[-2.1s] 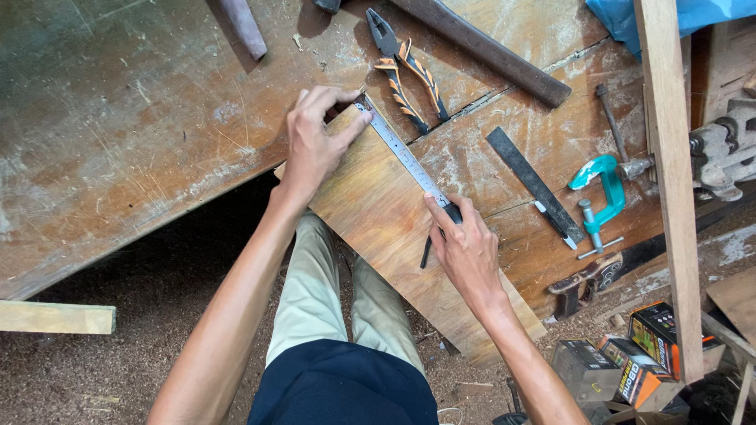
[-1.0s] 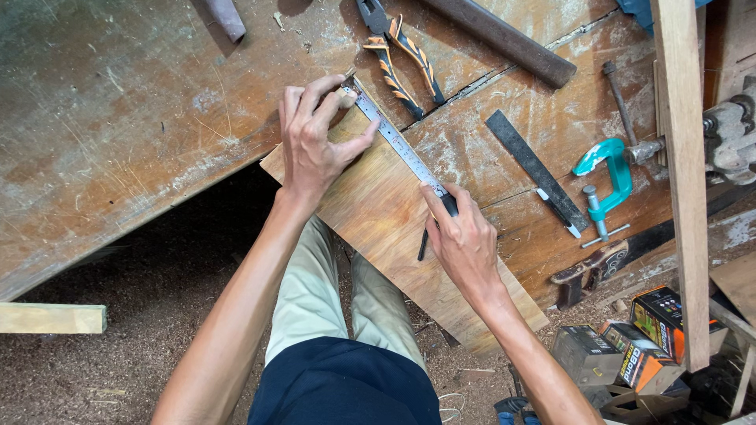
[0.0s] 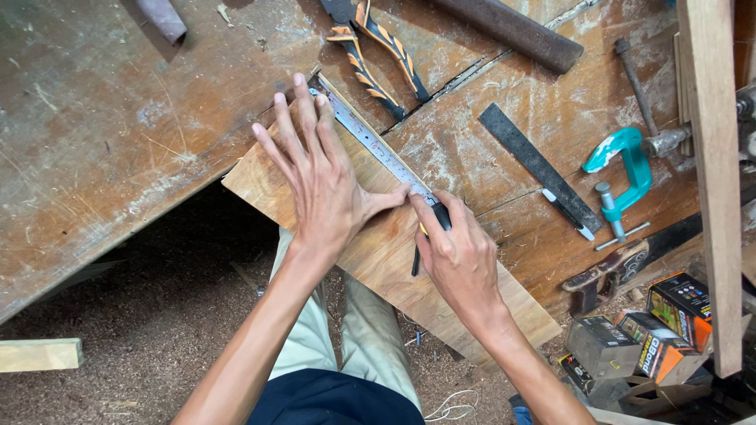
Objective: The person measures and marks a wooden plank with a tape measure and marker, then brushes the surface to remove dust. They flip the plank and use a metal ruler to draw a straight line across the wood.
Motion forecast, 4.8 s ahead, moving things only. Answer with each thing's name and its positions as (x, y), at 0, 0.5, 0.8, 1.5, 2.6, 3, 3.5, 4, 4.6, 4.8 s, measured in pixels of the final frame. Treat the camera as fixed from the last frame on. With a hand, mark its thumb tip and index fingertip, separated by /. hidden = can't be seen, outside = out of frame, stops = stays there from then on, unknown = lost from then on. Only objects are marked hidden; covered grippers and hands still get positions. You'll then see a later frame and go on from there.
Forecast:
black and yellow tape measure: (441, 216) (435, 221) (436, 224) (443, 228) (441, 228) (441, 226) (435, 232) (435, 216) stops
right hand: (422, 229)/(416, 193) (422, 229)/(437, 193) (424, 234)/(437, 197) (424, 225)/(440, 202) (417, 225)/(439, 203) (417, 225)/(442, 205) (404, 237)/(441, 212) (422, 238)/(443, 200) (429, 242)/(452, 211) (423, 241)/(450, 212)

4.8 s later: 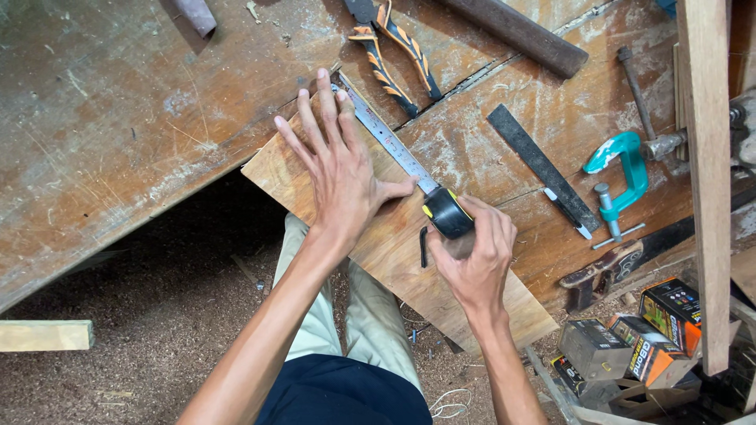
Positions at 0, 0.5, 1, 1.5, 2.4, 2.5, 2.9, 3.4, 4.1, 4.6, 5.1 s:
thin black pen with white end: (566, 211) (566, 211) (580, 201) (617, 187) (601, 173) (610, 200) (441, 269) (407, 245) (404, 231) stops
left hand: (418, 189)/(335, 92) (417, 190)/(332, 95) (417, 189)/(335, 96) (418, 192)/(338, 94) (420, 190)/(340, 98) (420, 190)/(340, 99) (422, 190)/(346, 100) (424, 175)/(354, 89) (415, 180)/(340, 96) stops
right hand: (435, 232)/(462, 204) (508, 213)/(520, 198) (571, 215)/(573, 201) (597, 198)/(581, 192) (588, 187)/(571, 192) (601, 198)/(598, 198) (436, 289)/(453, 282) (401, 239)/(415, 244) (401, 218)/(408, 227) stops

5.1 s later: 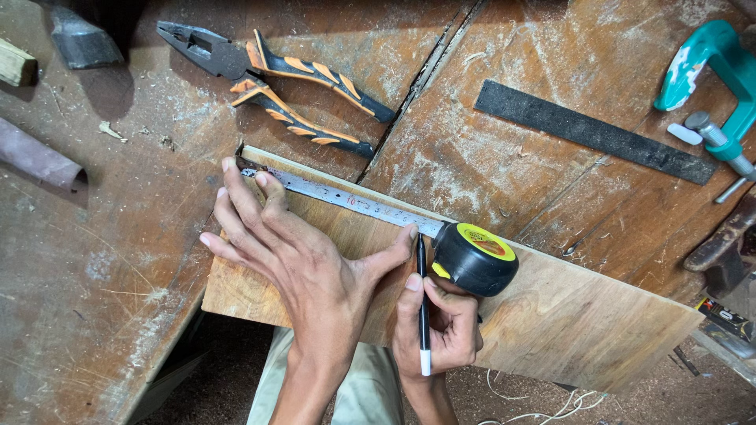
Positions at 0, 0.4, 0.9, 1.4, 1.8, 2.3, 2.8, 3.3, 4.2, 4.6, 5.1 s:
black and yellow tape measure: (475, 259) (475, 259) (475, 259) (475, 259) (475, 259) (475, 259) (475, 259) (475, 259) (475, 259) (475, 259) (476, 297)
thin black pen with white end: (423, 305) (427, 321) (424, 304) (424, 305) (424, 305) (426, 306) (427, 308) (428, 306) (431, 326) (611, 160) (611, 160)
left hand: (411, 238)/(259, 187) (409, 232)/(259, 185) (411, 235)/(260, 183) (412, 235)/(256, 185) (413, 236)/(264, 184) (411, 234)/(261, 180) (413, 235)/(261, 179) (415, 233)/(270, 180) (415, 231)/(261, 177) (409, 253)/(248, 200) (411, 268)/(246, 223)
right hand: (413, 282)/(427, 286) (423, 296)/(437, 301) (418, 283)/(431, 286) (416, 283)/(430, 286) (417, 283)/(430, 286) (418, 284)/(432, 287) (420, 285)/(433, 288) (419, 282)/(430, 288) (422, 308)/(442, 312) (575, 280)/(675, 227) (467, 318)/(488, 275)

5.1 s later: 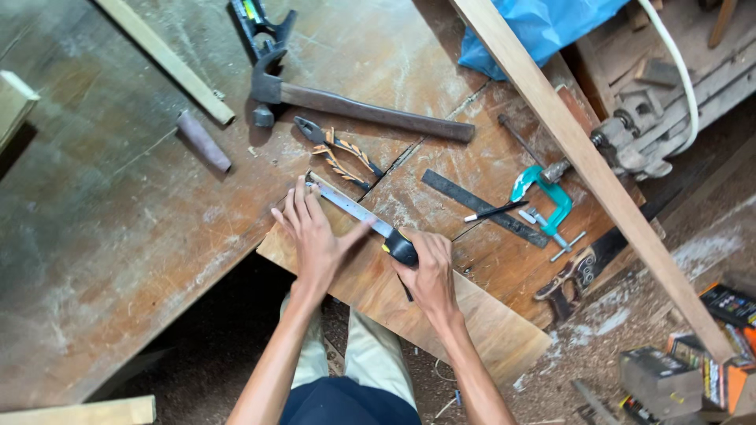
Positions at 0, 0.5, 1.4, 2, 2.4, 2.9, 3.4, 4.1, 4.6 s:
black and yellow tape measure: (400, 248) (366, 222) outside outside hidden hidden hidden hidden hidden
left hand: (372, 223)/(311, 187) (311, 284)/(293, 267) outside/(510, 359) outside outside outside outside outside outside
right hand: (395, 260)/(404, 231) (350, 224)/(372, 198) (509, 389)/(553, 381) outside outside outside outside outside outside

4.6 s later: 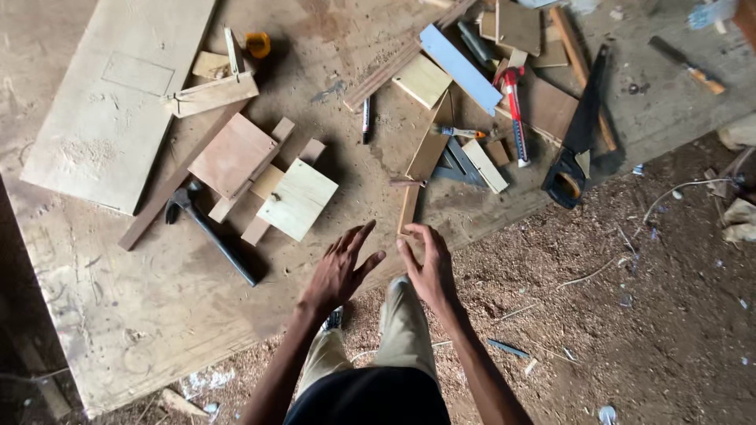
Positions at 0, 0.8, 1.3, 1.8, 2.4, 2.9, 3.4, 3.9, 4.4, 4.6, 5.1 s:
small paintbrush with orange-tipped handle: (461, 132) (429, 165) (316, 262) (282, 421) outside outside hidden hidden hidden hidden hidden
white whiteboard marker: (366, 118) (366, 118) (366, 118) (341, 189) (382, 350) outside outside outside hidden hidden hidden
black marker cap: (365, 137) (365, 137) (365, 137) (337, 224) (372, 392) outside outside hidden hidden hidden hidden
left hand: (380, 257)/(368, 222) (381, 225)/(372, 209) (351, 260)/(371, 254) (343, 360)/(365, 360) (391, 402)/(383, 392) outside outside outside unknown
right hand: (400, 245)/(408, 232) (441, 171)/(440, 153) (362, 270)/(357, 244) (329, 207)/(356, 211) (387, 383)/(393, 385) outside outside outside unknown

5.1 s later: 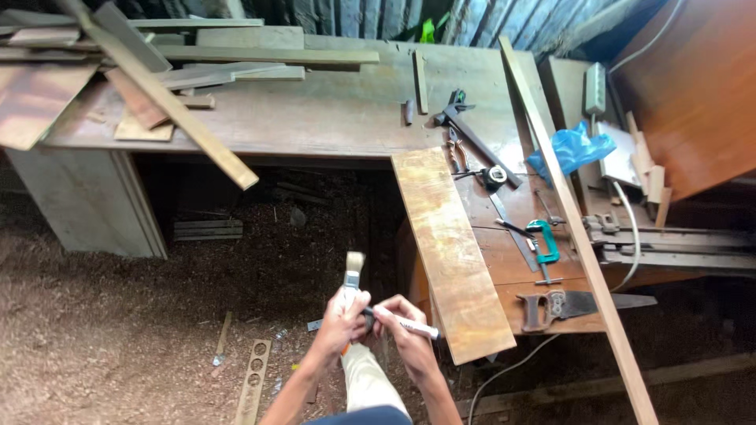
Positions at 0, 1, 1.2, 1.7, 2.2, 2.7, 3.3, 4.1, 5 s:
small paintbrush with orange-tipped handle: (351, 286) (457, 172) (464, 171) (465, 177) (465, 177) (473, 167) (483, 185) (459, 194) (445, 141)
white whiteboard marker: (405, 322) (475, 222) (476, 227) (472, 234) (473, 239) (471, 230) (467, 236) (514, 238) (514, 238)
black marker cap: (367, 312) (447, 204) (452, 202) (450, 210) (449, 212) (448, 204) (449, 218) (506, 224) (506, 224)
left hand: (368, 294)/(362, 301) (458, 179)/(454, 181) (463, 177)/(463, 176) (465, 182)/(466, 180) (466, 181)/(466, 180) (473, 175)/(468, 178) (482, 193)/(477, 194) (458, 196)/(457, 201) (422, 144)/(421, 136)
right hand: (378, 313)/(376, 314) (477, 199)/(476, 204) (483, 203)/(478, 208) (480, 209)/(476, 213) (485, 207)/(480, 212) (487, 200)/(486, 202) (491, 201)/(487, 204) (450, 201)/(452, 207) (451, 140)/(448, 148)

